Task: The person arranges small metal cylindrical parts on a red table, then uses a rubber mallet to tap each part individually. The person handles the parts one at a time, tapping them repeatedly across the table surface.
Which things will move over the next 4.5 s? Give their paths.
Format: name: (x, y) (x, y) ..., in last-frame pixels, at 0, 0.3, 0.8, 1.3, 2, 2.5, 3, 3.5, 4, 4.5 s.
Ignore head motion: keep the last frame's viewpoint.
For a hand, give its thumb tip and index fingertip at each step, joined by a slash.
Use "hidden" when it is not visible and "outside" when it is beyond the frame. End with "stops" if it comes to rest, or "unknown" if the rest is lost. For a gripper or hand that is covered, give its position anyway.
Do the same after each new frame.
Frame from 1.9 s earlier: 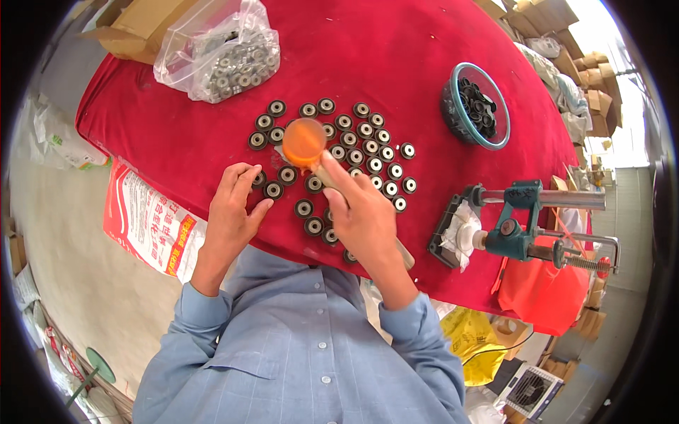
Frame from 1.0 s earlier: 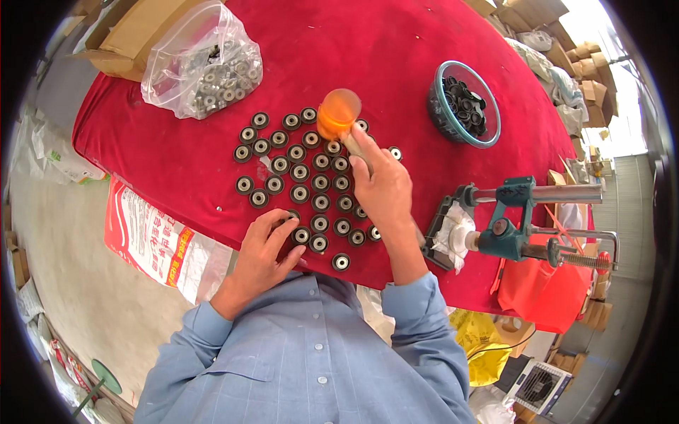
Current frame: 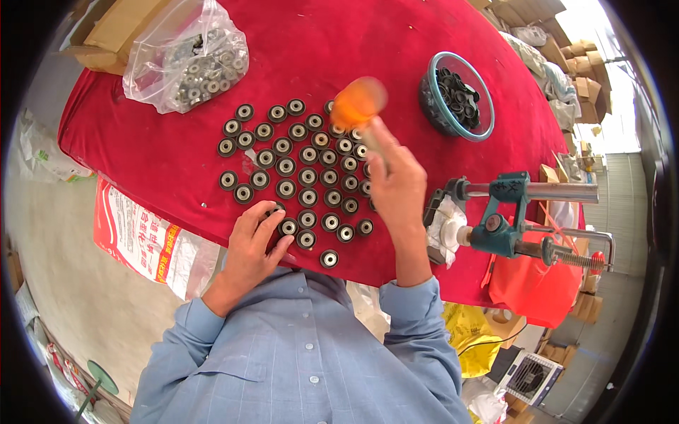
orange rubber mallet with wooden handle: (363, 119) (354, 136) (355, 161) (359, 186) (333, 210) (383, 227) (357, 236) (375, 266) (322, 263) (275, 227)
left hand: (285, 239)/(281, 212) (286, 237)/(280, 211) (287, 236)/(281, 210) (287, 236)/(281, 211) (287, 233)/(277, 205) (296, 253)/(283, 230) (320, 259)/(300, 245) (315, 258)/(295, 243) (296, 259)/(277, 242) (289, 255)/(255, 232)
right hand: (371, 152)/(376, 116) (360, 172)/(366, 135) (365, 197)/(371, 159) (363, 218)/(366, 182) (350, 244)/(349, 208) (382, 257)/(394, 227) (364, 269)/(373, 238) (372, 293)/(385, 265) (337, 291)/(337, 257) (298, 262)/(295, 222)

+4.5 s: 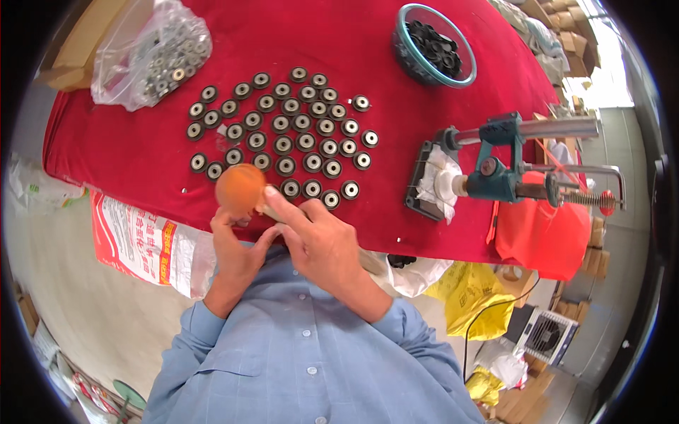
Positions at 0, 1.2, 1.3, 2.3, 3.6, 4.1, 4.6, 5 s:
orange rubber mallet with wooden handle: (255, 200) (354, 139) (353, 137) (387, 145) (332, 131) (312, 139) (324, 115) (297, 86)
left hand: (279, 231)/(240, 212) (284, 228)/(268, 182) (284, 229)/(268, 183) (284, 229)/(270, 189) (287, 229)/(275, 189) (290, 228)/(276, 189) (281, 227)/(262, 185) (221, 176)/(175, 120)
right hand: (285, 235)/(273, 191) (363, 176)/(368, 135) (361, 171)/(366, 131) (388, 178)/(396, 146) (344, 163)/(347, 129) (330, 172)/(325, 133) (337, 153)/(336, 116) (323, 115)/(313, 80)

